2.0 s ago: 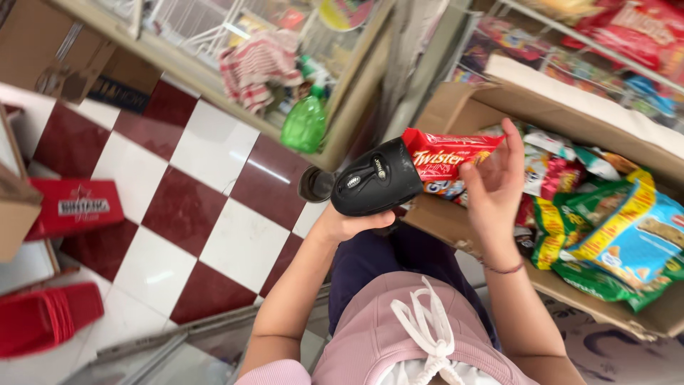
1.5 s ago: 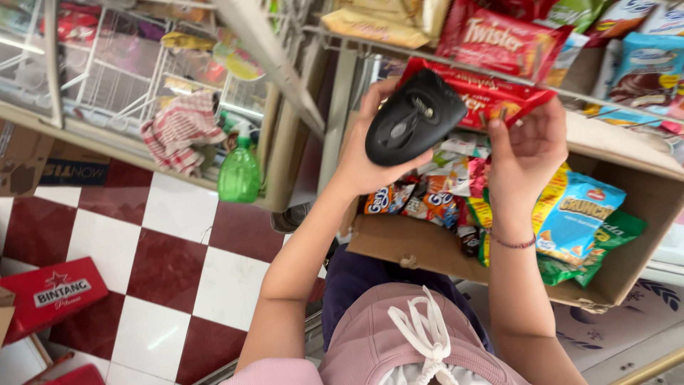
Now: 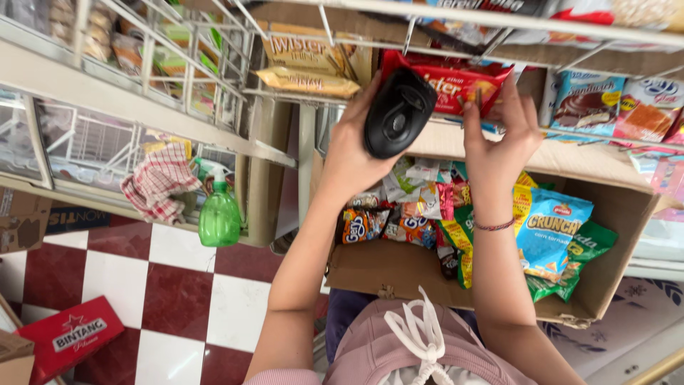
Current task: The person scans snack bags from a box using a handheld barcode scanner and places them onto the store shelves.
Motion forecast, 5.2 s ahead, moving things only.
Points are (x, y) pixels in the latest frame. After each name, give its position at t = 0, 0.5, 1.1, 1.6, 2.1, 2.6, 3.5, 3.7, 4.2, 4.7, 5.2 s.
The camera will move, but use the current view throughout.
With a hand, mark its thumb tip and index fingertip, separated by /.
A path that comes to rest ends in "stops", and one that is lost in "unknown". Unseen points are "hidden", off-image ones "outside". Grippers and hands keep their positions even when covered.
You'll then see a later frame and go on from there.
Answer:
black handheld barcode scanner: (399, 112) (376, 162) (372, 212) (379, 216) (388, 207) (394, 208) (432, 267) (430, 263) (438, 282) (438, 242) (526, 173)
red Twister Thins packet: (449, 86) (428, 95) hidden hidden hidden (429, 100) stops
yellow and white Gery Malkist packet: (425, 200) (425, 200) (425, 200) (425, 200) (421, 215) (424, 216) (503, 226) (506, 225) (479, 236) (480, 227) (595, 143)
left hand: (408, 136)/(396, 89) (386, 179)/(378, 145) (380, 237)/(372, 221) (385, 239)/(381, 222) (396, 231)/(387, 203) (408, 237)/(401, 218) (441, 295)/(433, 274) (440, 289)/(430, 274) (449, 317)/(446, 263) (451, 274)/(446, 228) (538, 211)/(539, 151)
right hand: (475, 106)/(507, 71) (455, 118)/(479, 97) (438, 211)/(442, 200) (429, 221)/(447, 203) (433, 208)/(436, 207) (437, 199)/(445, 195) (501, 240)/(485, 205) (502, 236)/(490, 204) (486, 248)/(483, 212) (476, 245)/(480, 229) (578, 153)/(601, 149)

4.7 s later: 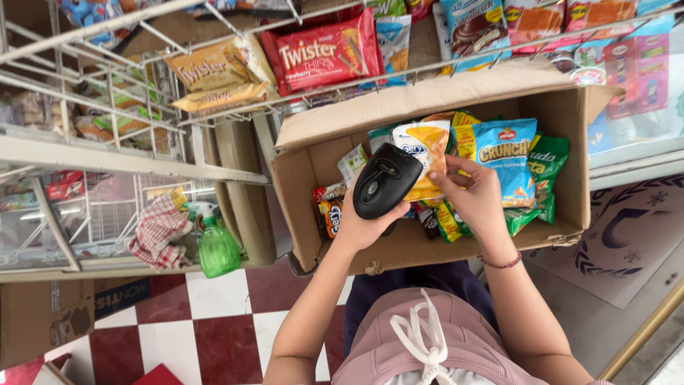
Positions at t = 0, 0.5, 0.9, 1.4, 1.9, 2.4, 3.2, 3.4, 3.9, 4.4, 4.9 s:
black handheld barcode scanner: (386, 181) (428, 85) (430, 57) (389, 130) (338, 186) (353, 191) (380, 251) (364, 244) (381, 235) (404, 203) (419, 194)
yellow and white Gery Malkist packet: (423, 155) (480, 20) outside (432, 47) stops
pink-red Gery cracker packet: hidden (395, 186) (395, 186) (395, 186) (395, 186) (395, 196) (388, 213) (386, 208) (442, 202) (473, 151) (459, 132)
left hand: (407, 205)/(389, 166) (452, 114)/(431, 61) (448, 85)/(424, 41) (411, 148)/(382, 115) (354, 195)/(354, 195) (370, 204)/(368, 206) (375, 272)/(381, 234) (361, 272)/(363, 227) (389, 258)/(384, 230) (412, 228)/(404, 211) (438, 219)/(418, 155)
right hand: (432, 176)/(434, 161) (475, 53)/(491, 40) (471, 29)/(483, 18) (463, 24)/(462, 13) (408, 188)/(410, 165) (404, 209)/(413, 210) (403, 216)/(405, 201) (412, 219)/(419, 195) (436, 214)/(432, 195) (463, 168)/(468, 144) (466, 162)/(457, 140)

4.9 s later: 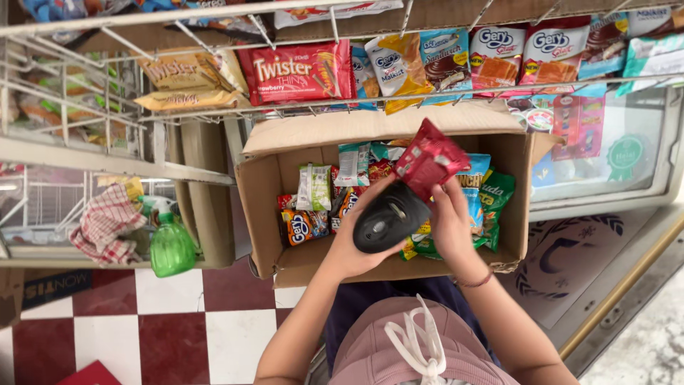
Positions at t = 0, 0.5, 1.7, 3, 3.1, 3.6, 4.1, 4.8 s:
black handheld barcode scanner: (390, 217) (360, 205) (407, 95) (444, 252) (437, 253) (372, 261) (344, 254) (336, 264)
pink-red Gery cracker packet: (432, 159) (390, 169) (412, 50) (401, 81) stops
blue Crunchy corn snack bag: (473, 187) (473, 187) (473, 187) (455, 171) (455, 172) (452, 190) (439, 195) (391, 200)
left hand: (406, 242)/(392, 179) (381, 239)/(371, 196) (417, 123)/(407, 91) (432, 285)/(452, 243) (429, 290)/(447, 249) (377, 287)/(372, 265) (351, 280)/(349, 258) (340, 299)/(353, 233)
right hand: (437, 188)/(429, 166) (405, 207)/(410, 178) (439, 86)/(440, 77) (481, 189)/(457, 175) (476, 201)/(452, 184) (451, 207)/(452, 188) (438, 210)/(443, 191) (389, 253)/(427, 224)

